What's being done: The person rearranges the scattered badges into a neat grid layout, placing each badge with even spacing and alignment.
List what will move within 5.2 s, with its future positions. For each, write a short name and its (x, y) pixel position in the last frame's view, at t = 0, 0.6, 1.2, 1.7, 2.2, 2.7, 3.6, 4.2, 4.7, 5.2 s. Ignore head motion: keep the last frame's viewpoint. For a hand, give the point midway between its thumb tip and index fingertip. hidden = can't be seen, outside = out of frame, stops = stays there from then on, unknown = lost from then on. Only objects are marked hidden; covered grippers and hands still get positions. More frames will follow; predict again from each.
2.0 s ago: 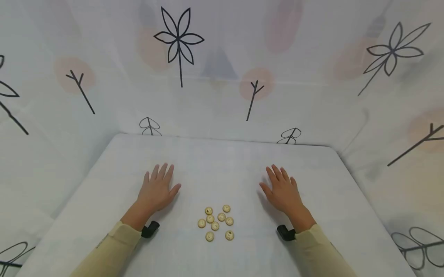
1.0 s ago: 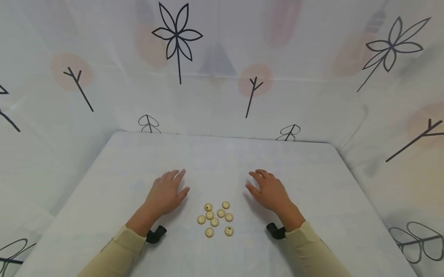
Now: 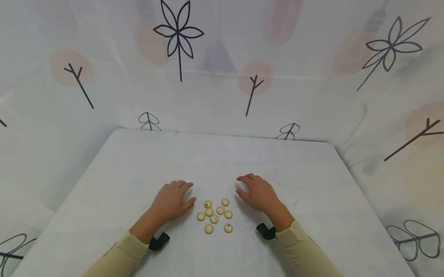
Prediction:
round cream badge: (225, 202) (225, 202) (225, 202) (225, 202) (226, 203) (226, 203) (226, 196) (227, 188) (230, 182) (233, 177)
left hand: (199, 193) (200, 203) (204, 210) (207, 216) stops
right hand: (243, 186) (239, 193) (236, 199) (231, 203) (231, 205) (231, 205) (231, 198) (233, 190) (235, 184) (238, 178)

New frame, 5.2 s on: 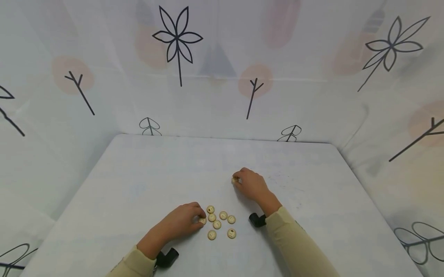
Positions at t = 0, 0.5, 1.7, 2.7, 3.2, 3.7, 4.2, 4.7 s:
right hand: (240, 181) (242, 178) (243, 177) (241, 179) (238, 185) (235, 191) (233, 198) (231, 206)

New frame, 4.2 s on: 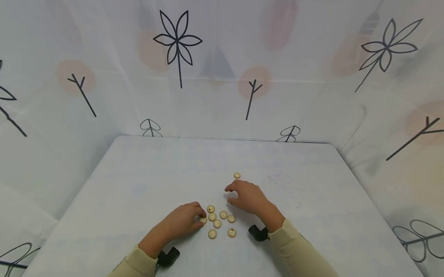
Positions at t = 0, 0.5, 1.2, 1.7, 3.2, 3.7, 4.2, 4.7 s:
round cream badge: (223, 215) (223, 215) (223, 215) (223, 215) (224, 207) (225, 201) (227, 193) (229, 187)
right hand: (233, 198) (231, 205) (228, 214) (228, 217) (229, 210) (231, 203) (231, 195) (233, 189)

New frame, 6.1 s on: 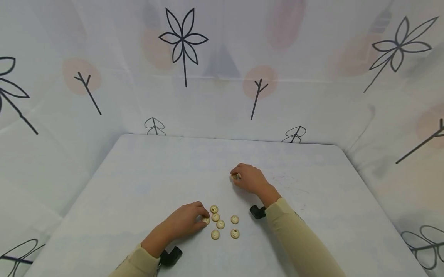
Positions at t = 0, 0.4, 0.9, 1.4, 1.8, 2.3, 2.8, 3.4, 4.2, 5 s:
right hand: (239, 178) (237, 177) (236, 177) (236, 177) (236, 176) (236, 177) (235, 180) (230, 186) (224, 197) (217, 208)

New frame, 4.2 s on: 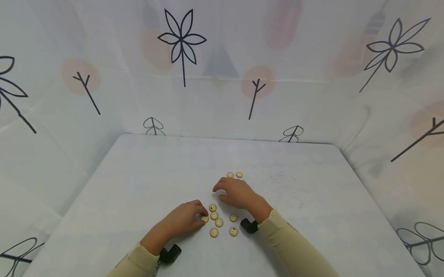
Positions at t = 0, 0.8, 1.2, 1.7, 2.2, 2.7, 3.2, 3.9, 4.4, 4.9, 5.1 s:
round cream badge with dark mark: (213, 208) (213, 208) (213, 208) (213, 208) (213, 207) (212, 203) (214, 197) (216, 188) (218, 183) (220, 181) (220, 180)
right hand: (222, 195) (216, 207) (217, 209) (217, 210) (218, 210) (218, 206) (219, 199) (221, 190) (224, 185) (225, 182) (226, 181)

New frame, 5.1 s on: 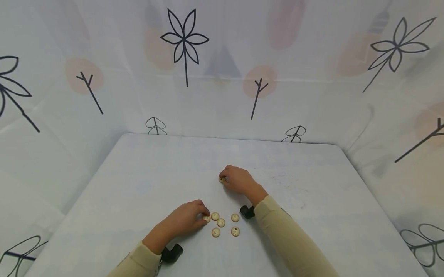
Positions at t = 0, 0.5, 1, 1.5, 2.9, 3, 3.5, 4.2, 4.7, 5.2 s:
right hand: (228, 181) (229, 179) (229, 178) (229, 176) (230, 176) (231, 177) (235, 183) (237, 195) (242, 203) (243, 212)

